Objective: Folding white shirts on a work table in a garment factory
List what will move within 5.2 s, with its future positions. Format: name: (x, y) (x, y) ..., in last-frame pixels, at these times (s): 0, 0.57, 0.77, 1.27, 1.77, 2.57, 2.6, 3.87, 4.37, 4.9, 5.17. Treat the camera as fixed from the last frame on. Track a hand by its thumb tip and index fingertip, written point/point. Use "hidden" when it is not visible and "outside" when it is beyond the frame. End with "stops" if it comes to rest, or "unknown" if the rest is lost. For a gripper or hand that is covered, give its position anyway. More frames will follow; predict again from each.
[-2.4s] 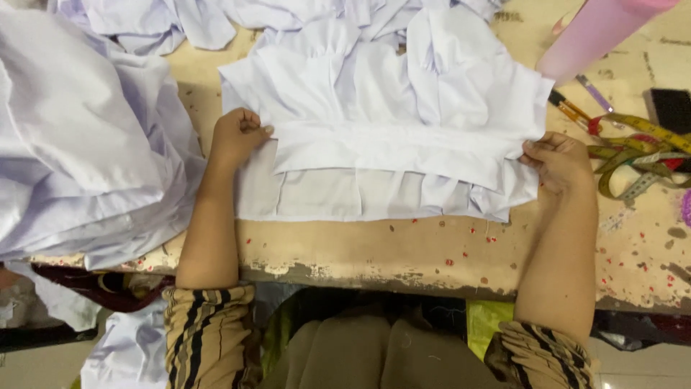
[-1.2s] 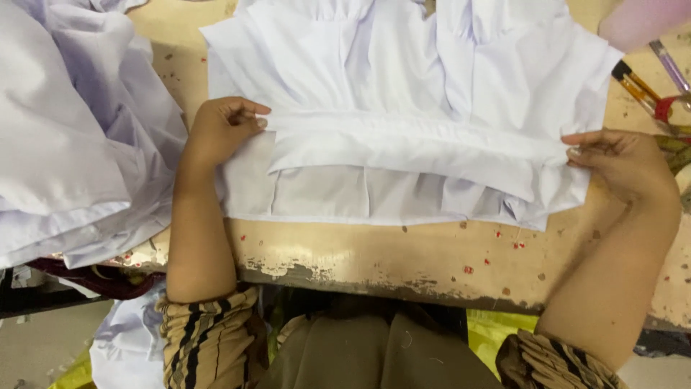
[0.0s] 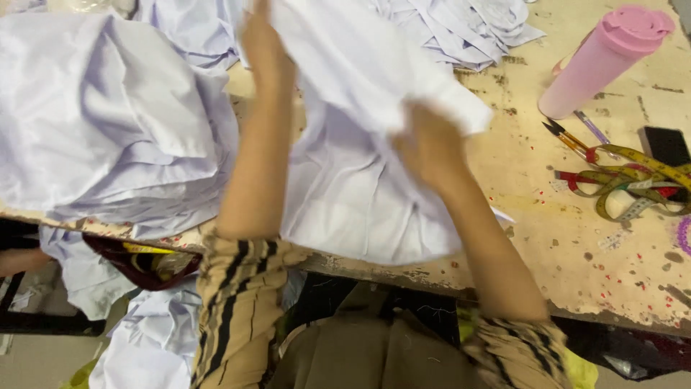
white shirt: (367, 130) (353, 123) (372, 124) (406, 144) (390, 168) (380, 165) (382, 166) (436, 178) (436, 178) (428, 181) (418, 178)
left hand: (285, 15)/(286, 2) (306, 15)/(270, 34) (333, 16)/(316, 19) (342, 110)/(317, 121) (349, 161)/(345, 153) (365, 185)/(360, 159) (366, 187)/(362, 159) (331, 170)/(330, 166) (318, 133)/(319, 133) (340, 156)/(339, 154) (300, 130)/(308, 122)
right hand: (390, 139)/(400, 110) (464, 59)/(494, 38) (445, 78)/(434, 21) (475, 113)/(472, 89) (455, 174)/(461, 165) (385, 163)/(372, 152) (403, 150)/(393, 142) (570, 144)/(570, 149) (575, 138)/(571, 134) (561, 142)/(563, 135) (552, 140)/(554, 135)

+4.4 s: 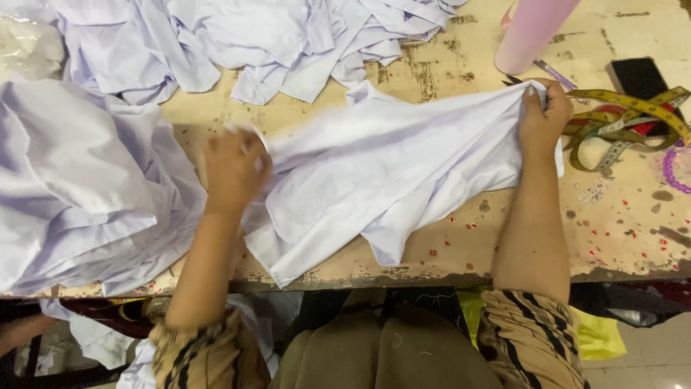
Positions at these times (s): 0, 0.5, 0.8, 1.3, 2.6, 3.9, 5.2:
white shirt: (394, 168) (391, 170) (380, 169) (381, 172) (384, 166) (376, 173) (366, 174)
left hand: (257, 152)/(258, 152) (292, 167)/(291, 165) (245, 150)/(251, 140) (291, 188)/(286, 178) (245, 145)/(240, 134) (254, 148)/(242, 139) (311, 166)/(314, 173)
right hand: (533, 89)/(528, 86) (521, 95)/(522, 87) (513, 95)/(514, 89) (513, 95)/(512, 93) (548, 80)/(555, 97) (546, 109)/(523, 91) (394, 141)/(392, 153)

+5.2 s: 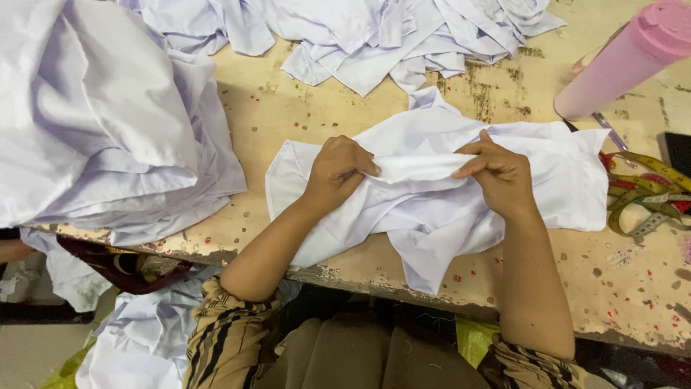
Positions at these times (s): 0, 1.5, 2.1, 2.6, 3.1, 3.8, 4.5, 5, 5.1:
white shirt: (426, 189) (448, 178) (440, 186) (423, 160) (392, 179) (410, 174) (398, 157) (428, 187) (434, 186)
left hand: (375, 166)/(377, 175) (296, 136)/(313, 123) (341, 130)/(324, 128) (371, 134)/(356, 148) (408, 148)/(411, 131) (330, 185)/(293, 146) (249, 94)/(246, 69) (388, 152)/(383, 89) (368, 154)/(365, 101)
right hand: (461, 162)/(457, 174) (574, 143)/(567, 136) (530, 197)/(546, 180) (475, 86)/(475, 31) (460, 126)/(454, 109) (515, 207)/(548, 166) (554, 110)/(575, 83) (397, 172)/(435, 98) (494, 150)/(495, 115)

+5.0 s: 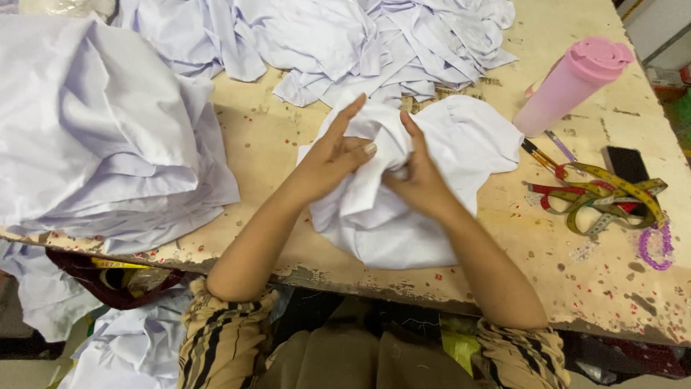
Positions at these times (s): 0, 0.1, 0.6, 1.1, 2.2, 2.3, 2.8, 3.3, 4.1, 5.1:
white shirt: (405, 184) (410, 183) (410, 192) (428, 169) (407, 188) (406, 186) (399, 189) (392, 207) (409, 207) (406, 207)
left hand: (369, 152)/(364, 101) (352, 152)/(349, 109) (390, 231)/(377, 209) (307, 112)/(290, 105) (324, 161)/(324, 153) (324, 164)/(324, 158) (281, 138)/(307, 173) (335, 160)/(334, 158) (360, 190)/(362, 177) (345, 177)/(343, 171)
right hand: (378, 173)/(407, 110) (458, 153)/(458, 126) (450, 192)/(455, 180) (577, 151)/(584, 159) (473, 156)/(467, 160) (478, 179)/(466, 171) (370, 180)/(368, 178) (384, 181)/(374, 177) (371, 182)/(377, 179) (412, 173)/(400, 145)

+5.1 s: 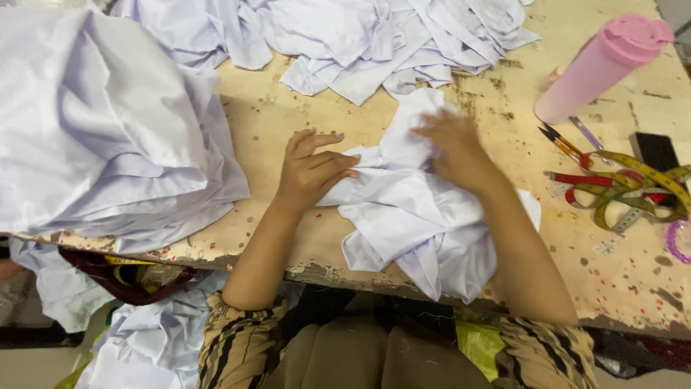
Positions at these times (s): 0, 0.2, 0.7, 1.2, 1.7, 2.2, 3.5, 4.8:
white shirt: (421, 200) (427, 197) (422, 197) (423, 197) (421, 195) (422, 197) (342, 219) (361, 218)
left hand: (357, 169)/(355, 163) (331, 154)/(327, 151) (336, 156)/(333, 152) (338, 154)/(337, 150) (330, 150)/(328, 148) (331, 155)/(330, 152) (286, 89)/(290, 83) (348, 141)/(349, 140)
right hand: (426, 163)/(413, 133) (459, 145)/(455, 131) (439, 187)/(439, 184) (424, 202)/(431, 172) (433, 184)/(435, 177) (438, 165)/(432, 157) (381, 173)/(372, 156) (486, 150)/(482, 142)

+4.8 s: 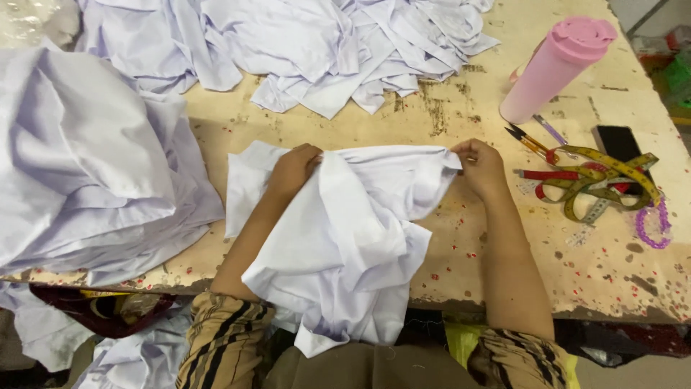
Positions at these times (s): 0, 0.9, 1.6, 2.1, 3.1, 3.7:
right hand: (456, 156)/(452, 149) (467, 169)/(460, 155) (483, 167)/(463, 161) (404, 205)/(403, 191) (441, 135)/(443, 138) (450, 160)/(437, 154)

